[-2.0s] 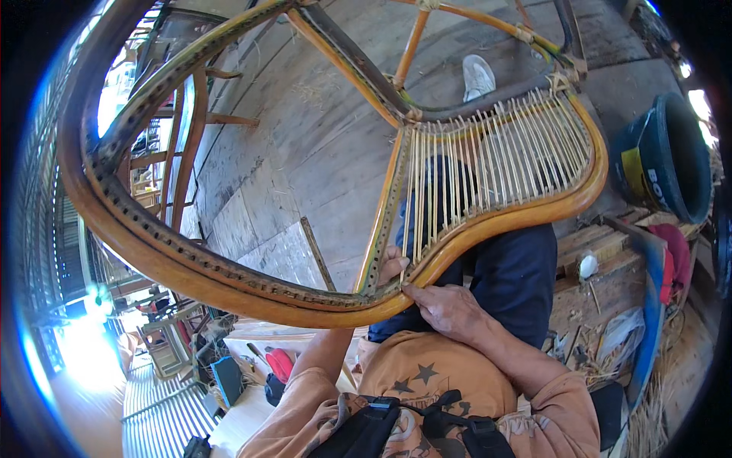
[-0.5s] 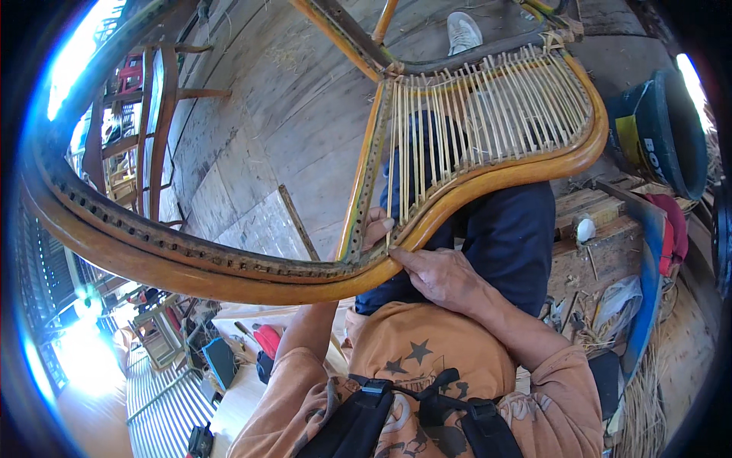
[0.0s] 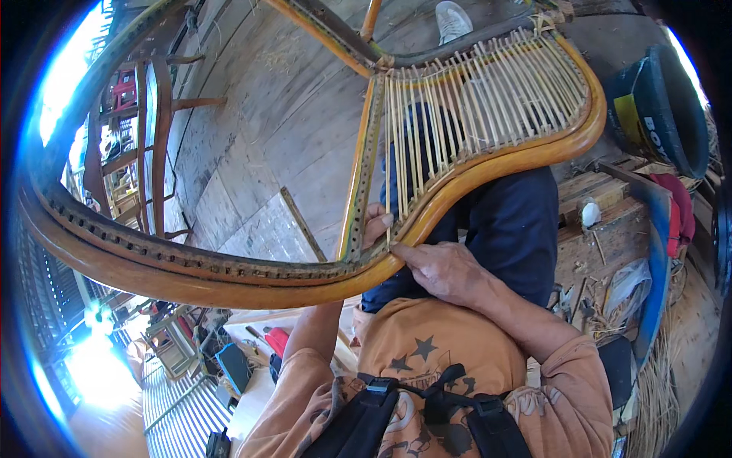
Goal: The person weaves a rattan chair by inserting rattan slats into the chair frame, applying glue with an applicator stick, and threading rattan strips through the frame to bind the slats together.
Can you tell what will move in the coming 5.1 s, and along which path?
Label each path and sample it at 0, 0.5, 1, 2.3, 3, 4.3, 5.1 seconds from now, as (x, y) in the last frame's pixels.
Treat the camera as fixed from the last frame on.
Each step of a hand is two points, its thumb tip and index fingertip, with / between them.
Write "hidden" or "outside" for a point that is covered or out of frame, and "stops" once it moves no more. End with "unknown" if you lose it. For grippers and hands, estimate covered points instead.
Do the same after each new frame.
rattan chair frame: (368, 126) (367, 130) (367, 129) (365, 128) (365, 128) (366, 159) (359, 137)
black-handled cutting pliers: hidden hidden hidden (560, 302) (570, 323) (436, 250) (546, 320)
short rattan slat: (388, 166) (388, 171) (391, 169) (394, 168) (389, 171) (392, 173) (371, 165)
left hand: (391, 216)/(388, 227) (392, 215)/(388, 228) (396, 216)/(392, 226) (402, 204)/(396, 217) (398, 206)/(393, 218) (397, 216)/(396, 229) (364, 203)/(370, 215)
right hand: (416, 266)/(397, 249) (416, 266)/(400, 248) (413, 266)/(400, 248) (545, 311)/(550, 307) (565, 324)/(568, 323) (439, 268)/(473, 251) (552, 311)/(565, 306)

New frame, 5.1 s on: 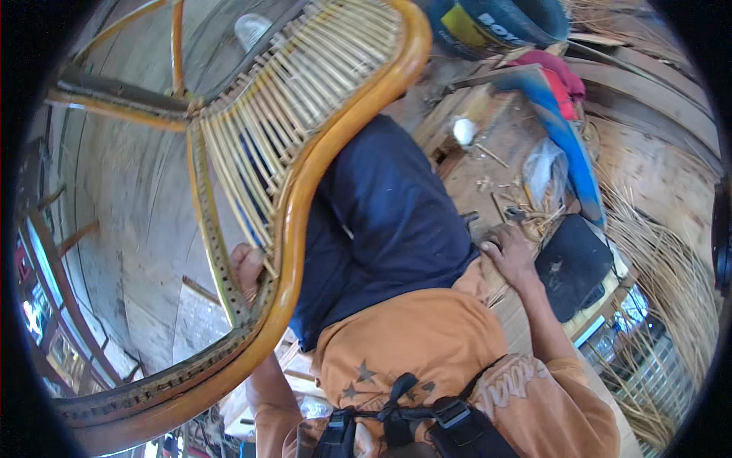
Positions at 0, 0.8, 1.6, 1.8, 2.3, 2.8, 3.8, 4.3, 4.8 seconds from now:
rattan chair frame: (206, 183) (217, 162) (220, 191) (220, 195) (226, 202) (225, 206) (221, 204) (212, 183) (222, 200)
black-handled cutting pliers: (489, 250) (503, 270) (503, 270) (503, 270) (503, 270) (503, 270) (503, 270) (503, 270) hidden
glue applicator stick: (491, 153) (492, 139) (502, 149) (431, 182) (313, 242) (308, 247) (304, 248) (502, 144) (486, 157)
short rattan slat: (230, 204) (238, 185) (250, 193) (247, 194) (250, 195) (248, 197) (245, 195) (234, 196) (237, 196)
left hand: (243, 245)/(255, 253) (262, 243)/(262, 250) (278, 233)/(281, 246) (277, 236)/(279, 246) (280, 239)/(281, 240) (280, 239)/(280, 245) (273, 238)/(276, 245) (261, 237)/(264, 246) (268, 234)/(266, 245)
right hand: (491, 239)/(501, 227) (501, 148)/(499, 141) (515, 159)/(509, 154) (462, 185)/(452, 180) (337, 237)/(332, 233) (330, 240)/(324, 238) (330, 238)/(323, 233) (512, 160)/(505, 155) (446, 195)/(434, 178)

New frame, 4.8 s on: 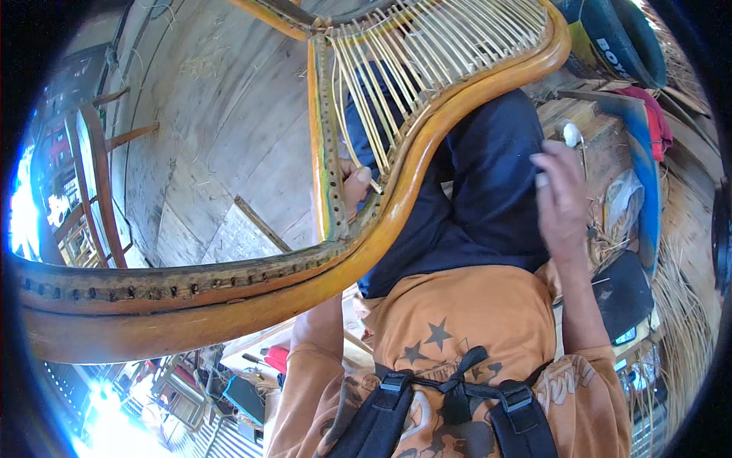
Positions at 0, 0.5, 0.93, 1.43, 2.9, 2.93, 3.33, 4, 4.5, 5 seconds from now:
rattan chair frame: (324, 120) (323, 126) (326, 127) (327, 130) (324, 129) (324, 129) (325, 126) (325, 130) (317, 117) (318, 82)
short rattan slat: (342, 120) (346, 125) (351, 123) (360, 123) (353, 119) (353, 119) (355, 116) (355, 121) (347, 131) (344, 113)
left hand: (364, 167)/(356, 178) (370, 170)/(364, 178) (372, 171)/(368, 177) (381, 173)/(377, 179) (371, 165)/(374, 177) (370, 164)/(373, 175) (372, 163)/(375, 172) (375, 164)/(373, 176) (369, 176)/(362, 184) (350, 164)/(346, 172)
right hand: (547, 181)/(543, 161) (429, 209)/(408, 194) (415, 208)/(397, 192) (419, 209)/(396, 193) (413, 207)/(394, 191) (412, 207)/(394, 191) (415, 208)/(396, 192) (415, 204)/(392, 188) (403, 213)/(389, 192) (596, 210)/(597, 206)

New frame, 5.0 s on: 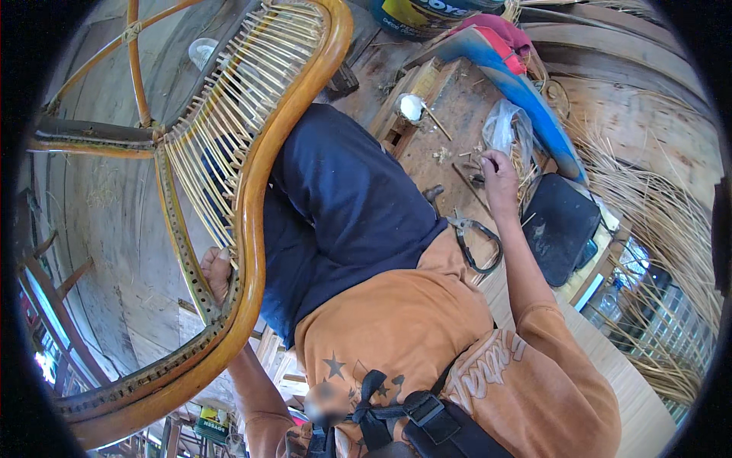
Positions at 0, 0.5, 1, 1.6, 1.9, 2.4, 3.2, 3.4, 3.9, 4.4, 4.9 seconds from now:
rattan chair frame: (169, 195) (170, 191) (177, 198) (168, 193) (166, 193) (173, 202) (170, 193) (171, 200) (179, 207) (189, 216) (173, 209)
left hand: (223, 248)/(225, 256) (224, 246)/(227, 256) (231, 241)/(233, 246) (220, 247)/(224, 257) (223, 243)/(227, 254) (239, 239)/(246, 250) (243, 242)/(250, 255) (237, 247)/(243, 258) (236, 243)/(243, 251) (225, 247)/(234, 259) (232, 241)/(238, 254)
right hand: (480, 159)/(481, 154) (480, 160)/(481, 155) (449, 214)/(446, 210) (427, 206)/(423, 205) (447, 176)/(437, 175) outside outside (282, 304)/(267, 305) (258, 247)/(253, 242) (245, 261)/(247, 259) (250, 249)/(241, 245)

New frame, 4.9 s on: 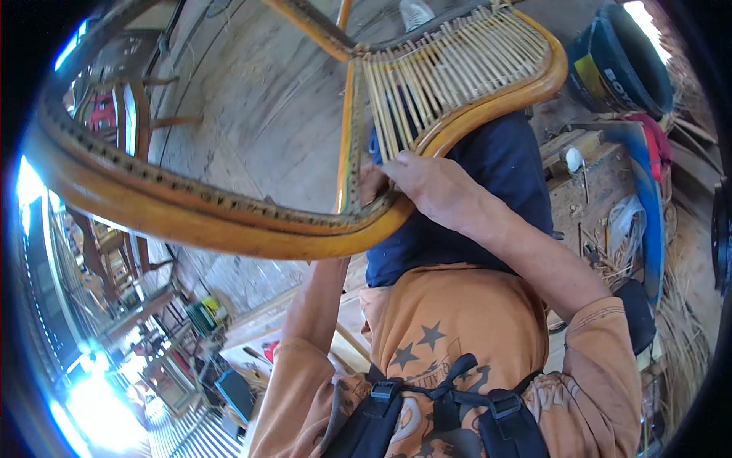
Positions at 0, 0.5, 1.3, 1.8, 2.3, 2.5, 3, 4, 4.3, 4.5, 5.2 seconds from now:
rattan chair frame: (352, 109) (358, 89) (358, 46) (350, 39) (346, 40) (347, 41) (345, 47) stops
left hand: (387, 168)/(383, 181) (347, 192)/(355, 200) (343, 179)/(356, 183) (337, 181)/(353, 177) (333, 184)/(350, 174) (331, 195)/(346, 185) (218, 231)/(228, 239) (163, 388)/(162, 352) (336, 378)/(334, 325) (476, 324)/(461, 294) (481, 256)/(476, 253)
right hand: (412, 181)/(405, 173) (577, 199)/(575, 188) (542, 194)/(542, 191) (663, 184)/(660, 184) (637, 185)/(638, 184) (636, 185)/(636, 181) (648, 179)/(646, 173) (652, 181)/(654, 174) (649, 184)/(650, 179) (649, 185)/(649, 179) (655, 175)/(656, 171)

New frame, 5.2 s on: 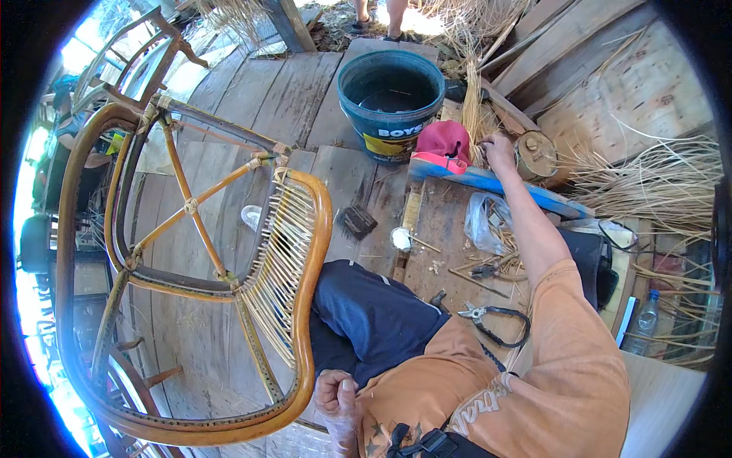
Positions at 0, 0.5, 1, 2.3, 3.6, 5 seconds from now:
long thin rattan strip: (480, 142) (484, 146) (485, 175) (339, 368) (356, 349) (360, 342)
left hand: (349, 380)/(348, 380) (349, 373)/(348, 371) (359, 358)/(368, 355) (312, 443)/(310, 442) outside (354, 347)/(360, 350)
right hand: (484, 142)/(483, 137) (486, 151)/(485, 150) (502, 166)/(492, 186) (354, 295)/(352, 300) (414, 211)/(410, 209) (488, 286)/(487, 282)

